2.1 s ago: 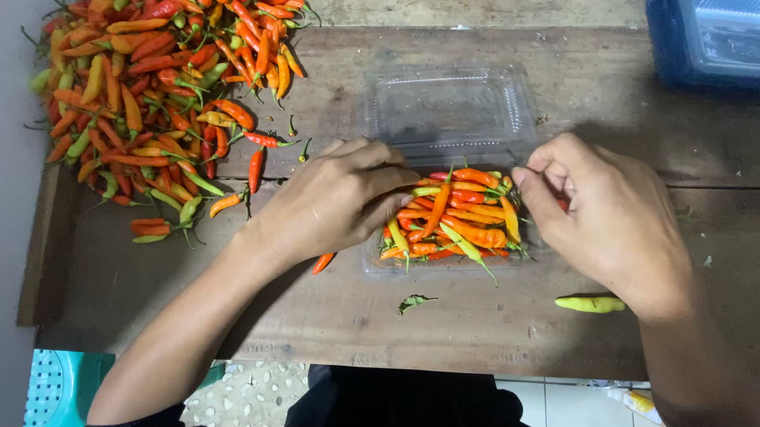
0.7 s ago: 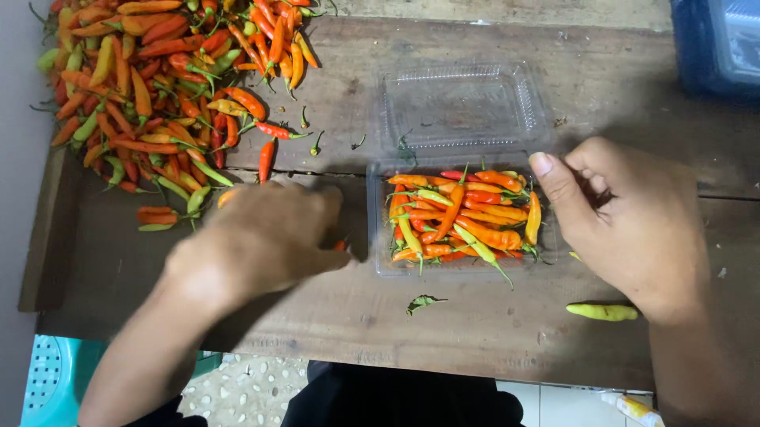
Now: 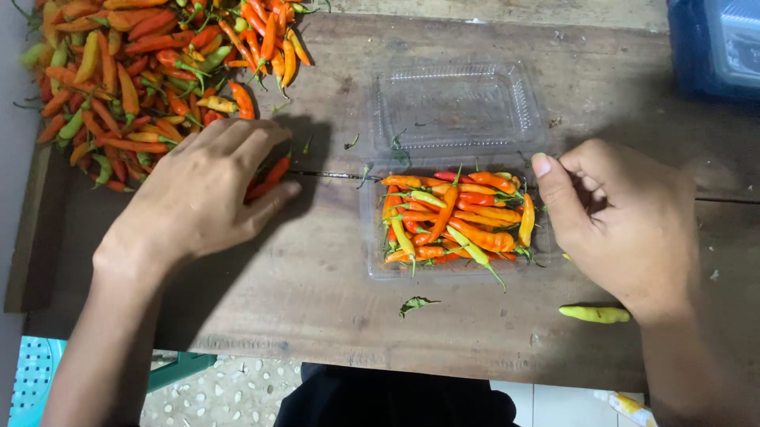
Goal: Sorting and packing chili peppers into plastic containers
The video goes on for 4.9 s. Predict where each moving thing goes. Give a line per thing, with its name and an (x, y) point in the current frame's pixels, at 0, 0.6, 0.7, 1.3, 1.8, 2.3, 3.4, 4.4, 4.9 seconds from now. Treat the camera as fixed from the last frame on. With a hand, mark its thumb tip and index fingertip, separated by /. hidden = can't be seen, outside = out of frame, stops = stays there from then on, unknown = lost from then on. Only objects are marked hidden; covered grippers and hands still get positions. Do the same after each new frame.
slender red chili: hidden hidden hidden hidden (328, 252) (356, 228) (376, 262) (384, 304) (388, 277)
red-orange chili with green stem: (258, 190) hidden hidden hidden (377, 216) (397, 189) (440, 210) (436, 234) (428, 241)
small red chili: (278, 171) (270, 173) (268, 175) (295, 163) (425, 170) (504, 176) (476, 203) hidden hidden
left hand: (297, 191)/(285, 132) (271, 185)/(269, 155) (263, 189)/(255, 160) (269, 174)/(262, 177) (401, 190)/(411, 198) (405, 152)/(419, 160) (419, 201)/(414, 172) (424, 229)/(434, 223) (421, 204)/(431, 195)
right hand: (543, 160)/(570, 192) (539, 165)/(565, 200) (539, 163)/(566, 198) (536, 167)/(568, 202) (481, 222)/(494, 158) (517, 186)/(518, 161) (470, 217)/(472, 192) (436, 248)/(448, 218) (442, 251)/(433, 235)

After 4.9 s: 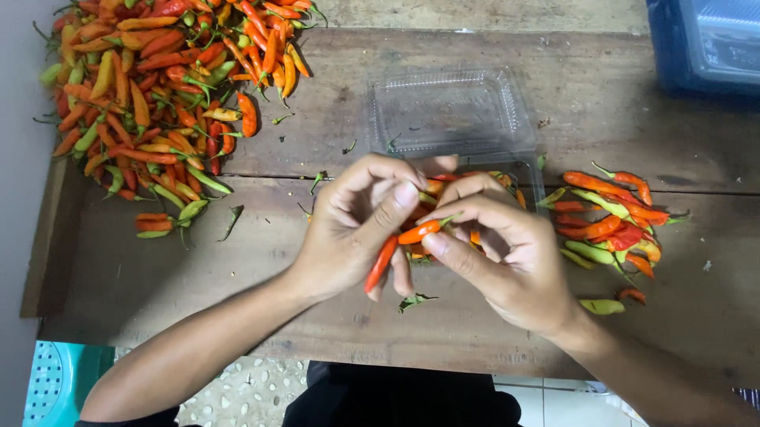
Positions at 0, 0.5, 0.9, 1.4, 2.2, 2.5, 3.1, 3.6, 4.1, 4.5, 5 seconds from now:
slender red chili: (381, 263) hidden hidden hidden (418, 184) (400, 168) (415, 198) (399, 184) (415, 171) hidden hidden
red-orange chili with green stem: (420, 232) (466, 201) (452, 203) (476, 191) (460, 211) (479, 184) (479, 190) (478, 196) (479, 186) (470, 198) hidden
left hand: (411, 196)/(421, 189) (354, 141)/(336, 135) (379, 181)/(371, 188) (353, 162)/(369, 150) (415, 199)/(426, 179) (395, 176)/(410, 166) (411, 208)/(399, 190) (381, 165)/(380, 160) (402, 183)/(403, 169) (418, 206)/(422, 190) (431, 245)/(439, 188)
right hand: (434, 242)/(426, 227) (480, 203)/(475, 202) (464, 200)/(468, 201) (477, 199)/(495, 194) (464, 225)/(470, 208) (484, 194)/(484, 143) (486, 196)/(495, 164) (512, 183)/(507, 197) (510, 165)/(512, 194) (501, 172)/(505, 181) (449, 227)/(443, 167)

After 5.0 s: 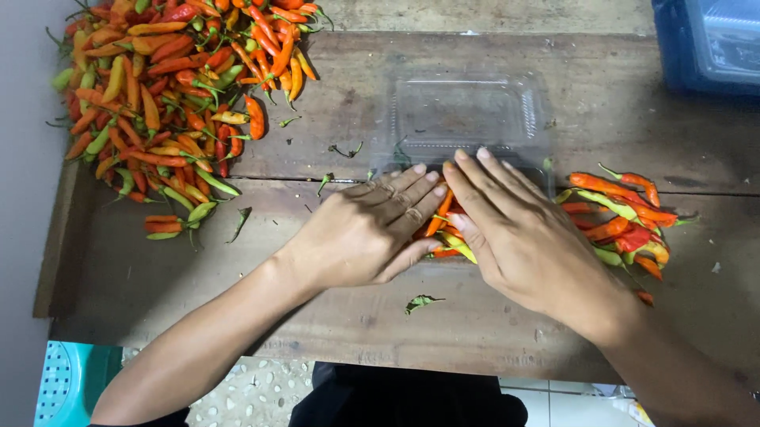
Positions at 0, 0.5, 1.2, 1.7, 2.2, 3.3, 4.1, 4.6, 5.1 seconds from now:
plump orange chili: hidden hidden hidden hidden hidden (376, 145) (398, 214) (457, 168) (470, 214)
orange chili with green stem: hidden hidden hidden hidden hidden (401, 163) (415, 188) (397, 189) (395, 187)
short orange chili: hidden hidden hidden hidden hidden (356, 187) (390, 225) (371, 180) (362, 169)
left hand: (437, 246)/(445, 189) (438, 253)/(429, 191) (157, 113)/(140, 96) (128, 124)/(151, 93) (100, 79)/(75, 46) (392, 178)/(384, 152) (405, 191)/(417, 191) (396, 182)/(390, 195) (393, 180)/(398, 179)
right hand: (455, 227)/(448, 169) (443, 229)/(447, 166) (465, 216)/(452, 183) (467, 218)/(453, 194) (474, 210)/(459, 194) (497, 195)/(491, 215) (450, 216)/(446, 210) (505, 186)/(508, 213) (499, 194)/(516, 225)

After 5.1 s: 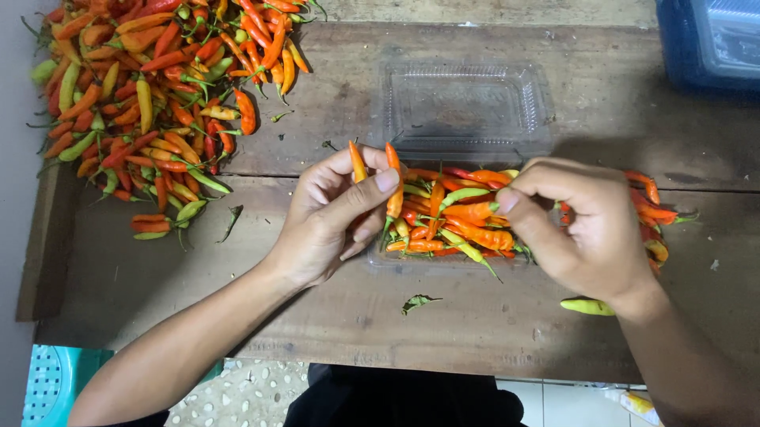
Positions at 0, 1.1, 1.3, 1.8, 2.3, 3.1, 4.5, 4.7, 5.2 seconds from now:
orange chili with green stem: (393, 184) (408, 176) (435, 201) (478, 179) (488, 186) hidden hidden hidden hidden
short orange chili: (359, 166) (372, 189) (390, 212) (394, 201) (397, 191) (443, 217) (417, 198) hidden hidden
left hand: (390, 177)/(396, 176) (406, 185)/(408, 182) (429, 218)/(434, 210) (398, 183)/(447, 168) (387, 201)/(407, 125) (426, 220)/(418, 134) (383, 228)/(393, 185) (393, 228)/(406, 204) (313, 209)/(320, 197)
right hand: (500, 191)/(517, 223) (451, 224)/(447, 190) (446, 233)/(447, 184) (490, 191)/(486, 166) (495, 189)/(481, 165) (431, 237)/(438, 224) (470, 211)/(491, 197) (454, 220)/(456, 200) (401, 291)/(386, 225)

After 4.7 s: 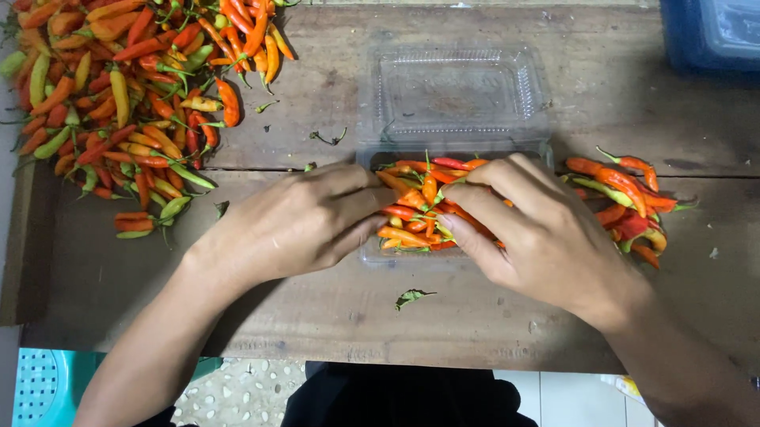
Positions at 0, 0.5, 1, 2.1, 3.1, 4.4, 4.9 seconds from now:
clear plastic clamshell container: (455, 152) (455, 152) (455, 152) (456, 154) (446, 138) stops
small yellow-orange chili: (296, 219) (296, 219) (319, 194) (364, 188) stops
left hand: (382, 223)/(395, 198) (300, 205)/(307, 192) (305, 204)/(304, 202) (396, 269)/(422, 152) (232, 122)/(256, 79) (241, 110)/(246, 94) (281, 89)/(288, 67)
right hand: (445, 214)/(446, 193) (392, 288)/(374, 221) (414, 245)/(397, 237) (528, 141)/(520, 103) (453, 194)/(463, 110) (460, 186)/(458, 152) (438, 209)/(435, 172)

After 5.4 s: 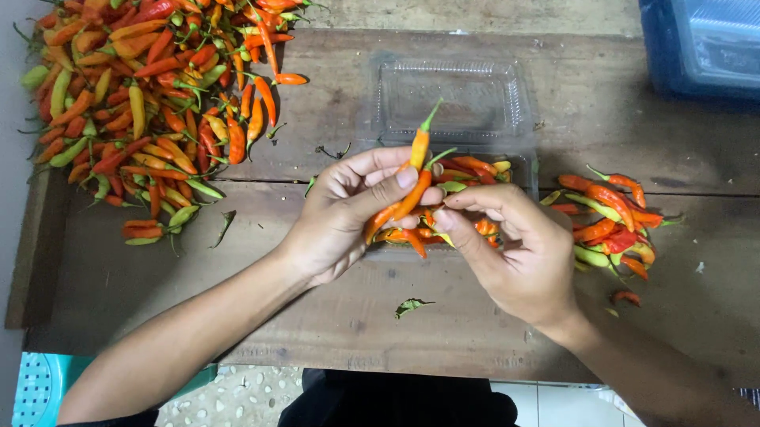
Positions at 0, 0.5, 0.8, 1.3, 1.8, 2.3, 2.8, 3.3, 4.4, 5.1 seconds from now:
straight yellow-orange chili: (419, 148) (365, 129) (365, 139) (401, 173) (486, 165) (455, 164) stops
orange chili with curved stem: (413, 193) (365, 184) (343, 191) (361, 227) (363, 228) (357, 226) (403, 216) (458, 146) hidden hidden
curved orange chili: (379, 222) (340, 221) (327, 229) (351, 244) (354, 239) (360, 221) (365, 204) (371, 187) (406, 196) (457, 219)
small red-orange chili: hidden (351, 189) hidden hidden hidden (371, 194) (375, 207) (355, 168) (362, 187) (358, 181)
left hand: (411, 181)/(424, 161) (358, 155)/(381, 149) (355, 160)/(384, 157) (387, 189)/(421, 189) (381, 182)/(421, 190) (360, 212)/(396, 185) (412, 231)/(425, 201) (371, 181)/(387, 153) (380, 206)/(415, 178) (380, 184)/(403, 149)
right hand: (444, 220)/(451, 202) (403, 265)/(413, 239) (427, 241)/(440, 227) (526, 158)/(558, 134) (499, 182)/(497, 158) (488, 177)/(483, 149) (438, 233)/(435, 197) (483, 155)/(488, 146) (443, 207)/(429, 164) (485, 230)/(475, 212)

